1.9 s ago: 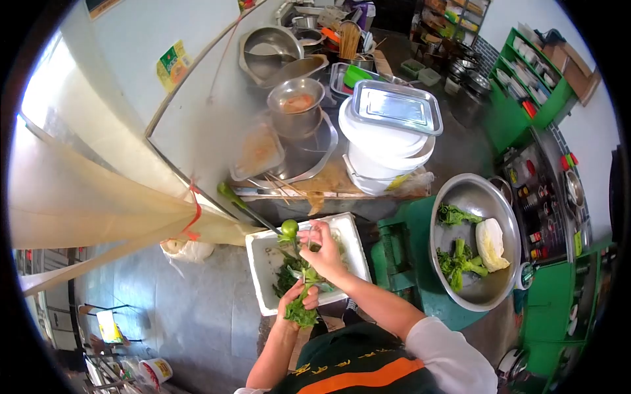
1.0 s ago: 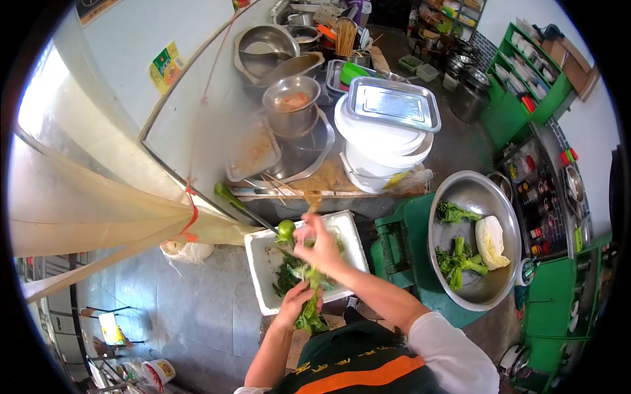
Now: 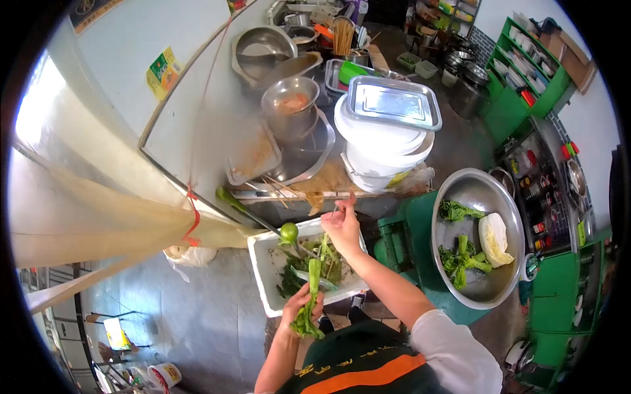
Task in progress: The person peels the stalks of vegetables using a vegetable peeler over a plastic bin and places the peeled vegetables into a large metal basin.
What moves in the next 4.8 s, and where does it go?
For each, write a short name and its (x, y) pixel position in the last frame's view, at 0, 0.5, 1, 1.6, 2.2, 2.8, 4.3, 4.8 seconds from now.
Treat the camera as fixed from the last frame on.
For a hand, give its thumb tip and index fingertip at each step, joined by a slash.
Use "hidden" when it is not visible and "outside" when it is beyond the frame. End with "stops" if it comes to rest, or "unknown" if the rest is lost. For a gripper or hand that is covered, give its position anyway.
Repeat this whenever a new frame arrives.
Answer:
metal vegetable peeler: (333, 217) (320, 242) (310, 248) (320, 231) (335, 216) (319, 254) (321, 223) (317, 238)
left hand: (309, 295)/(318, 280) (308, 294)/(320, 279) (306, 299)/(320, 279) (314, 302)/(312, 279) (307, 301)/(303, 281) (315, 299)/(314, 287) (325, 292)/(322, 282) (321, 290)/(318, 280)
right hand: (321, 224)/(333, 205) (315, 237)/(323, 218) (310, 240)/(316, 221) (315, 234)/(324, 214) (323, 221)/(336, 203) (312, 243)/(318, 234) (312, 234)/(319, 212) (309, 240)/(316, 215)

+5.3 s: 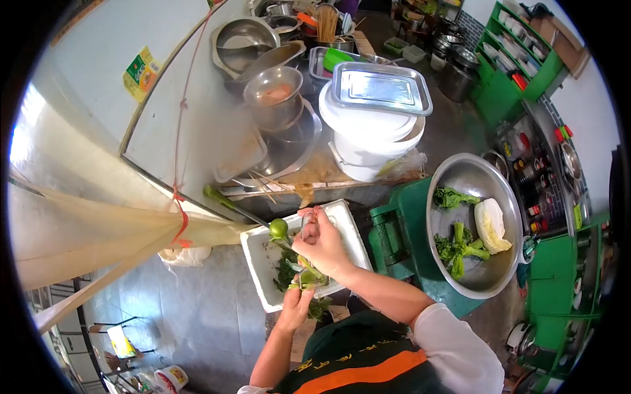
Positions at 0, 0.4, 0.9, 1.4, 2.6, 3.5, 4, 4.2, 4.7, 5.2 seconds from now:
leafy green vegetable stalk: (310, 290) (311, 290) (311, 292) (311, 307) (414, 230) (442, 235) stops
leafy green vegetable stalk: (455, 198) (455, 198) (455, 198) (455, 198) (455, 198) (368, 217) (292, 302) (289, 288) (296, 294) (300, 283)
metal vegetable peeler: (305, 236) (305, 238) (303, 241) (303, 238) hidden (353, 235) (292, 240) (300, 210) (304, 237) (327, 196)
left hand: (311, 290)/(313, 283) (313, 291)/(316, 285) (311, 292)/(314, 288) (286, 276)/(314, 293) (440, 232)/(425, 240) (401, 204)/(397, 198) (299, 281)/(305, 274) (293, 282)/(299, 275) (301, 276)/(309, 269) (304, 274)/(312, 266)
right hand: (295, 241)/(300, 217) (295, 242)/(303, 218) (298, 237)/(305, 216) (293, 231)/(306, 204) (340, 221)/(339, 213) (351, 236)/(358, 227) (287, 241)/(303, 199) (294, 213)/(313, 179) (298, 238)/(314, 201) (314, 210)/(335, 183)

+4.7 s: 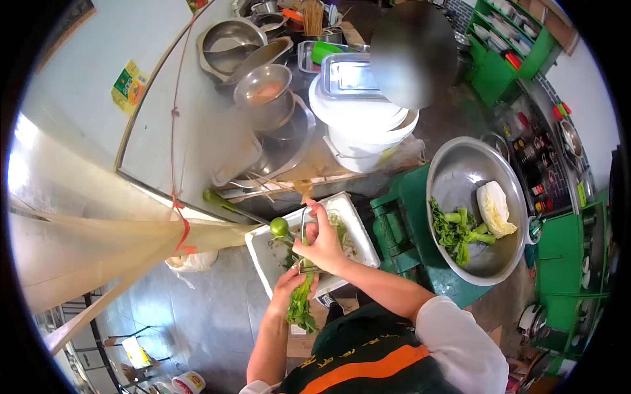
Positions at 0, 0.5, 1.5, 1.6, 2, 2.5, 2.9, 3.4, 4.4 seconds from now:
leafy green vegetable stalk: (301, 293) (304, 281) (309, 278) (308, 272) (306, 267) (316, 281) (309, 278) (311, 284) (314, 284)
metal vegetable peeler: (304, 234) (324, 192) (314, 223) (314, 203) (321, 195) (312, 220) (333, 197) (306, 223) (302, 231)
right hand: (298, 236)/(311, 198) (312, 207)/(331, 177) (309, 223)/(326, 191) (308, 216)/(325, 189) (310, 205)/(333, 184) (305, 222)/(318, 195) (318, 205)/(341, 182) (302, 227)/(319, 197) (296, 238)/(307, 201)

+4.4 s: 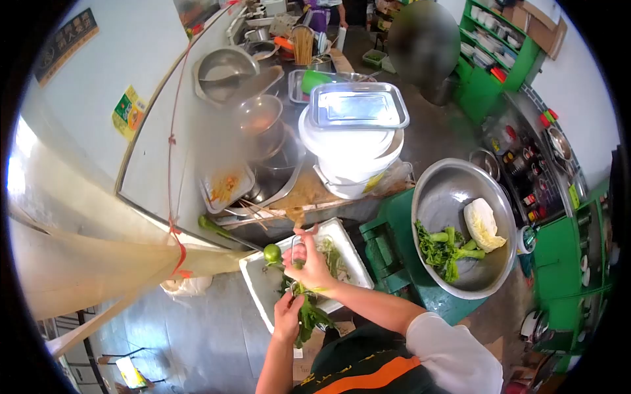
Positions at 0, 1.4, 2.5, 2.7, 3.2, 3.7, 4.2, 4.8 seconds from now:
leafy green vegetable stalk: (307, 306) (295, 296) (290, 290) (291, 293) (297, 300) (294, 310) (299, 316) (300, 307)
metal vegetable peeler: (294, 256) (295, 249) (312, 218) (293, 251) (292, 251) (299, 240) (290, 255) (287, 263)
left hand: (302, 297)/(303, 287) (301, 299)/(293, 288) (294, 300)/(287, 289) (293, 300)/(286, 288) (297, 298)/(293, 288) (293, 297)/(296, 290) (293, 300)/(298, 290) (297, 304)/(302, 299)
right hand: (288, 263)/(298, 228) (290, 255)/(304, 224) (299, 230)/(317, 212) (288, 242)/(304, 219) (286, 253)/(300, 230) (290, 248)/(305, 216) (286, 254)/(298, 223) (281, 266)/(285, 233)

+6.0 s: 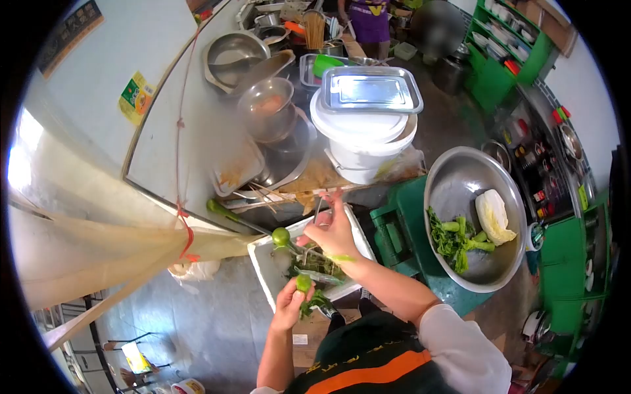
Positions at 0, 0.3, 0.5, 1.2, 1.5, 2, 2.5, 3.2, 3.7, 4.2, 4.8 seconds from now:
leafy green vegetable stalk: (307, 293) (309, 293) (310, 291) (297, 274) (289, 262) (306, 261) (303, 264) (272, 268) (277, 242) (271, 246) (266, 249)
metal vegetable peeler: (314, 221) (306, 220) (304, 236) (343, 210) (357, 216) (329, 219) (312, 227) (333, 211) (318, 230) (300, 244) (328, 217)
left hand: (301, 292)/(313, 284) (305, 294)/(313, 287) (305, 294)/(311, 288) (261, 282)/(263, 271) (270, 290)/(261, 280) (299, 300)/(292, 284) (293, 290)/(287, 275) (274, 293)/(276, 288) (319, 273)/(308, 262) (296, 276)/(289, 272) (276, 277)/(272, 270)
right hand: (307, 228)/(321, 196) (298, 238)/(306, 203) (299, 237)/(308, 203) (331, 221)/(345, 190) (346, 214)/(355, 191) (314, 233)/(318, 199) (305, 232)/(323, 198) (323, 210)/(333, 197) (314, 216)/(321, 207) (302, 219)/(309, 204) (316, 211)/(330, 198)

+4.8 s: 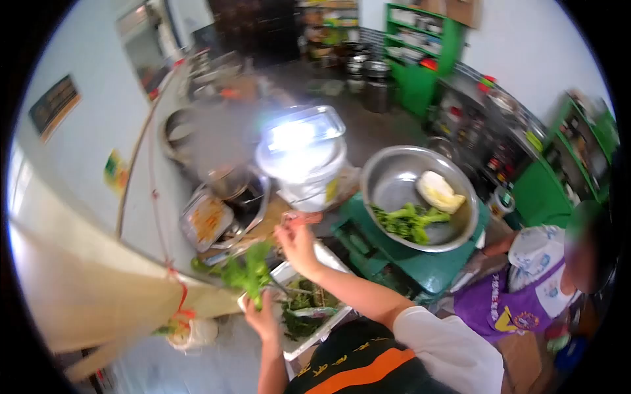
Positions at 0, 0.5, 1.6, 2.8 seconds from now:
leafy green vegetable stalk: (251, 276) (299, 215) (420, 200) hidden
metal vegetable peeler: (291, 230) (363, 240) (480, 172) (397, 197)
left hand: (266, 294)/(261, 290) (303, 249)/(300, 236) (376, 232)/(377, 216) (383, 223)/(377, 227)
right hand: (280, 229)/(288, 217) (361, 249)/(363, 236) (481, 158)/(484, 152) (401, 203)/(384, 180)

